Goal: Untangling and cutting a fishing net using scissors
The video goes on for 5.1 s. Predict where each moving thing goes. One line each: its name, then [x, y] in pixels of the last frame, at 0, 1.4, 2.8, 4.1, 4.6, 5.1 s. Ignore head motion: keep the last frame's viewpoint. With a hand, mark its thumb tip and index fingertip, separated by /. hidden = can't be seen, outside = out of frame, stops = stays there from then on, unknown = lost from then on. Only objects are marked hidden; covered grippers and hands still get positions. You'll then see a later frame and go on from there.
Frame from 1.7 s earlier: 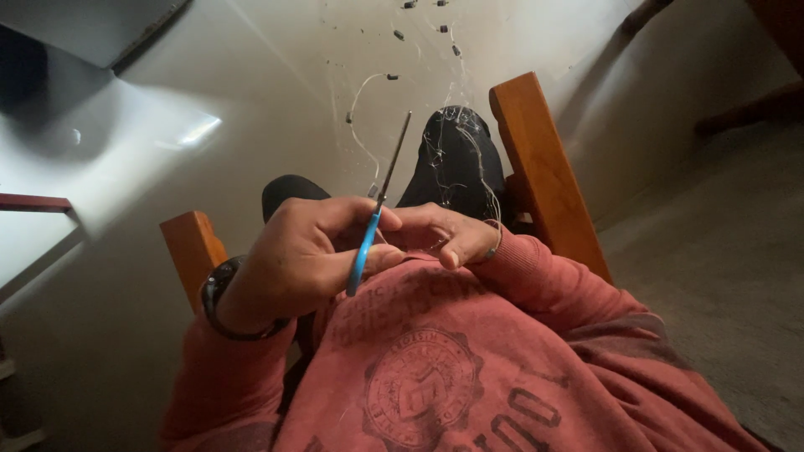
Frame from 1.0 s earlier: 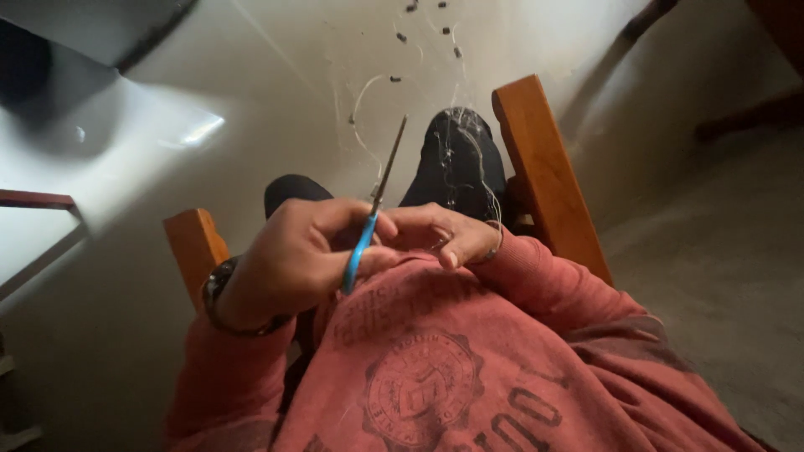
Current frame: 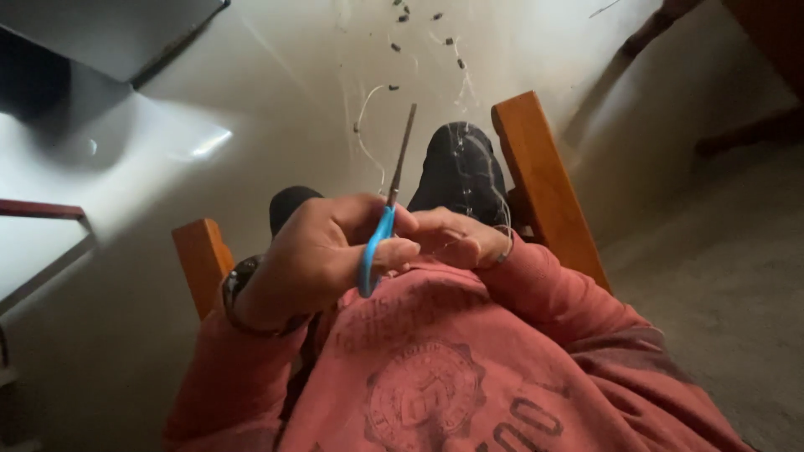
blue-handled scissors: [391, 205] [401, 181] [103, 215] [132, 247] [168, 222] [226, 160]
clear fishing net with small weights: [425, 132] [426, 138] [339, 138] [316, 149] [329, 141] [371, 100]
left hand: [412, 250]/[411, 240] [426, 230]/[417, 220] [176, 253]/[159, 212] [206, 282]/[195, 242] [236, 251]/[223, 219] [279, 190]/[258, 161]
right hand: [469, 250]/[384, 226] [465, 263]/[387, 253] [368, 184]/[353, 143] [406, 80]/[361, 104] [413, 87]/[367, 100] [421, 132]/[410, 134]

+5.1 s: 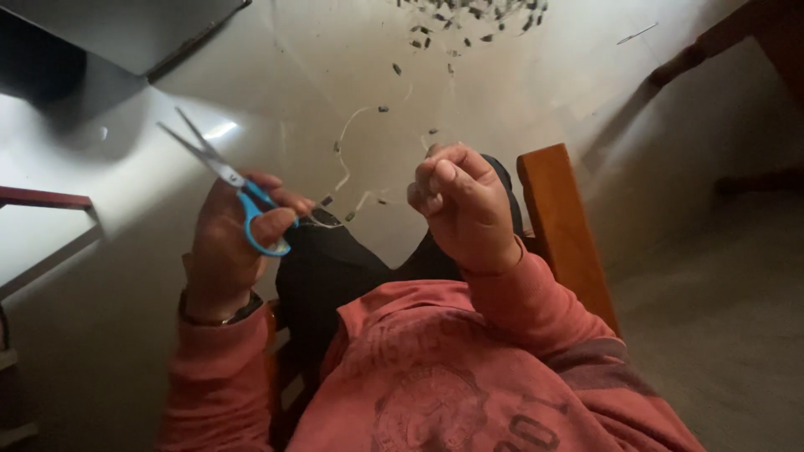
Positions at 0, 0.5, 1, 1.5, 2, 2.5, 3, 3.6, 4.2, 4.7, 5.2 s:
blue-handled scissors: [239, 183] [289, 162] [303, 172] [404, 172] [410, 172] [413, 174] [386, 187] [389, 188] [355, 196] [365, 188] [372, 180]
clear fishing net with small weights: [392, 132] [400, 124] [417, 109] [443, 112] [447, 114] [460, 118] [449, 121] [454, 126] [463, 134] stops
left hand: [291, 216]/[271, 185] [334, 204]/[317, 164] [339, 202]/[322, 146] [355, 209]/[347, 201] [358, 203]/[345, 204] [354, 204]/[342, 205] [329, 215]/[319, 222] [326, 214]/[316, 221] [322, 230]/[368, 218] [306, 201]/[377, 205] [279, 185]/[293, 213]
right hand: [441, 169]/[430, 169] [475, 158]/[461, 149] [473, 156]/[463, 153] [500, 151]/[486, 142] [492, 155]/[486, 153] [483, 158]/[487, 160] [459, 174]/[454, 171] [455, 178]/[451, 179] [447, 209]/[433, 202] [442, 219]/[424, 208] [450, 215]/[429, 217]

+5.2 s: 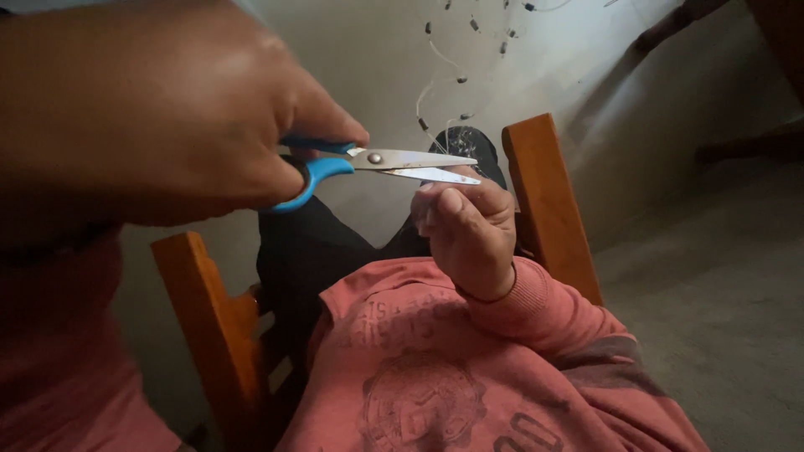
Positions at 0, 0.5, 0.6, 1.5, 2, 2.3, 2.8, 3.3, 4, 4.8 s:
blue-handled scissors: [364, 159] [360, 155] [328, 136] [369, 156] [238, 182] [220, 135] [325, 123] [340, 137] [347, 143] [371, 199]
clear fishing net with small weights: [459, 100] [458, 102] [453, 106] [413, 115] [362, 121] [375, 91] [467, 53] [475, 63] [527, 103] [468, 84]
left hand: [259, 168]/[277, 199] [259, 167]/[234, 164] [250, 155]/[221, 177] [371, 193]/[369, 154] [304, 229]/[284, 190] [285, 183]/[265, 147] [350, 174]/[346, 136] [370, 180]/[360, 139] [379, 191]/[371, 154] [395, 238]/[384, 206]
right hand: [447, 194]/[424, 197] [437, 198]/[416, 201] [424, 202]/[407, 204] [366, 220]/[354, 224] [417, 105]/[399, 120] [440, 115]/[460, 121] [576, 129]/[524, 137] [687, 120]/[562, 77] outside/[611, 205] [601, 155]/[578, 165]

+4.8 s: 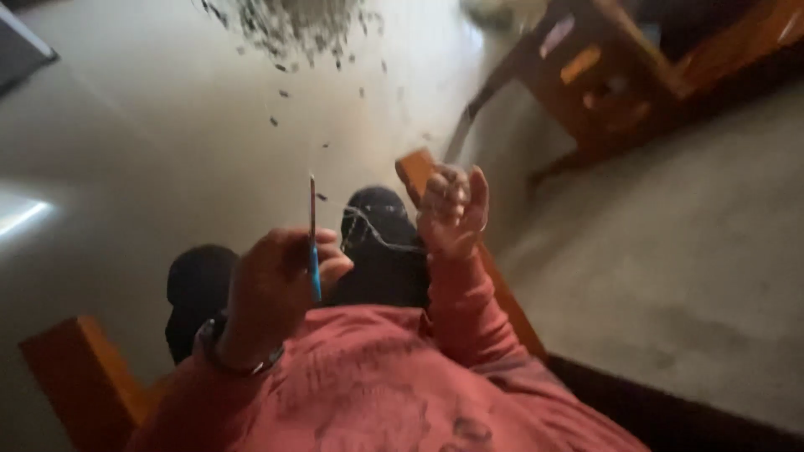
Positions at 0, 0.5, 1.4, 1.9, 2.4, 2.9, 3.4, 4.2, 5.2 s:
blue-handled scissors: [314, 241] [328, 265] [360, 247] [385, 208] [436, 187] [460, 182] [462, 185] [464, 192] [424, 191]
clear fishing net with small weights: [371, 144] [387, 151] [444, 139] [482, 123] [512, 119] [519, 122] [518, 123] [516, 127] [508, 130]
left hand: [343, 269]/[325, 246] [363, 290]/[346, 260] [381, 269]/[372, 244] [390, 248]/[395, 212] [419, 220]/[431, 205] [431, 210]/[446, 205] [424, 206]/[456, 198] [422, 203]/[460, 198] [377, 215]/[413, 210]
right hand: [472, 183]/[460, 192] [489, 210]/[420, 190] [551, 204]/[510, 253] [586, 210]/[548, 262] [631, 200]/[590, 260] [618, 199]/[575, 258] [609, 192]/[563, 253] [599, 197]/[554, 254] [599, 209]/[533, 262]

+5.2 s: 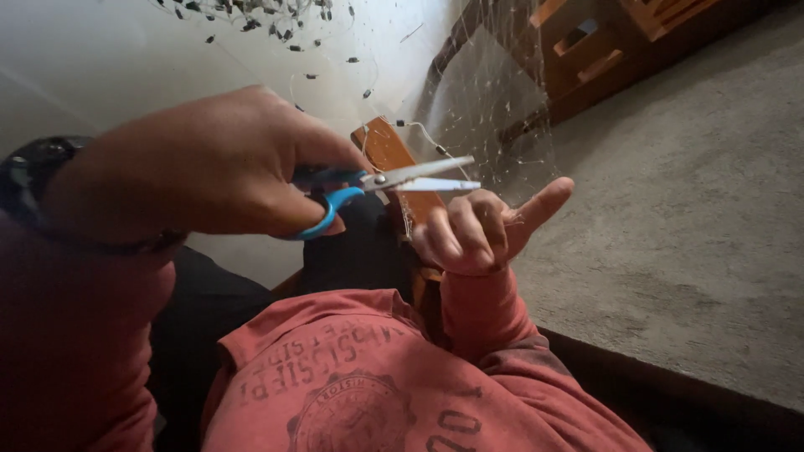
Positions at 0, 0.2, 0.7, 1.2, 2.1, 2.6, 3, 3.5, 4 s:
blue-handled scissors: [373, 182] [363, 173] [352, 189] [348, 194] [416, 159] [422, 159] [427, 157] [426, 162] [381, 163]
clear fishing net with small weights: [467, 100] [477, 97] [494, 94] [503, 97] [489, 94] [487, 94] [485, 95] [480, 101] [482, 103]
left hand: [317, 217]/[363, 203] [335, 227]/[355, 202] [321, 235]/[356, 216] [317, 234]/[357, 211] [389, 190]/[416, 158] [386, 181]/[428, 158] [375, 173]/[427, 160] [368, 174]/[394, 182] [340, 183]/[359, 186]
right hand: [572, 186]/[501, 252] [583, 205]/[499, 224] [647, 191]/[583, 197] [670, 192]/[607, 194] [600, 174]/[532, 207] [595, 175]/[528, 210] [587, 176]/[517, 211] [581, 177]/[512, 210] [588, 184]/[515, 213]

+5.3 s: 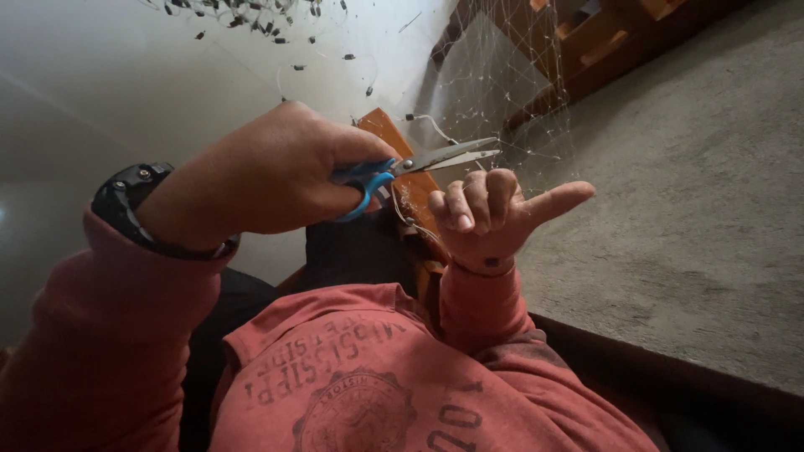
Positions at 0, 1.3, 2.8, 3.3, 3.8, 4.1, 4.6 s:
blue-handled scissors: [401, 167] [418, 178] [430, 57] [399, 72] [377, 76] [363, 76] [363, 74]
clear fishing net with small weights: [475, 94] [477, 96] [484, 100] [470, 108] [461, 103] [457, 92] [460, 85]
left hand: [375, 193]/[396, 177] [396, 218]/[408, 196] [471, 106]/[453, 63] [439, 127]/[419, 89] [418, 137]/[401, 97] stops
right hand: [590, 196]/[502, 224] [585, 192]/[493, 227] [580, 210]/[484, 224] [574, 203]/[480, 224] [570, 196]/[481, 209] [588, 176]/[499, 196] [578, 153]/[490, 179]

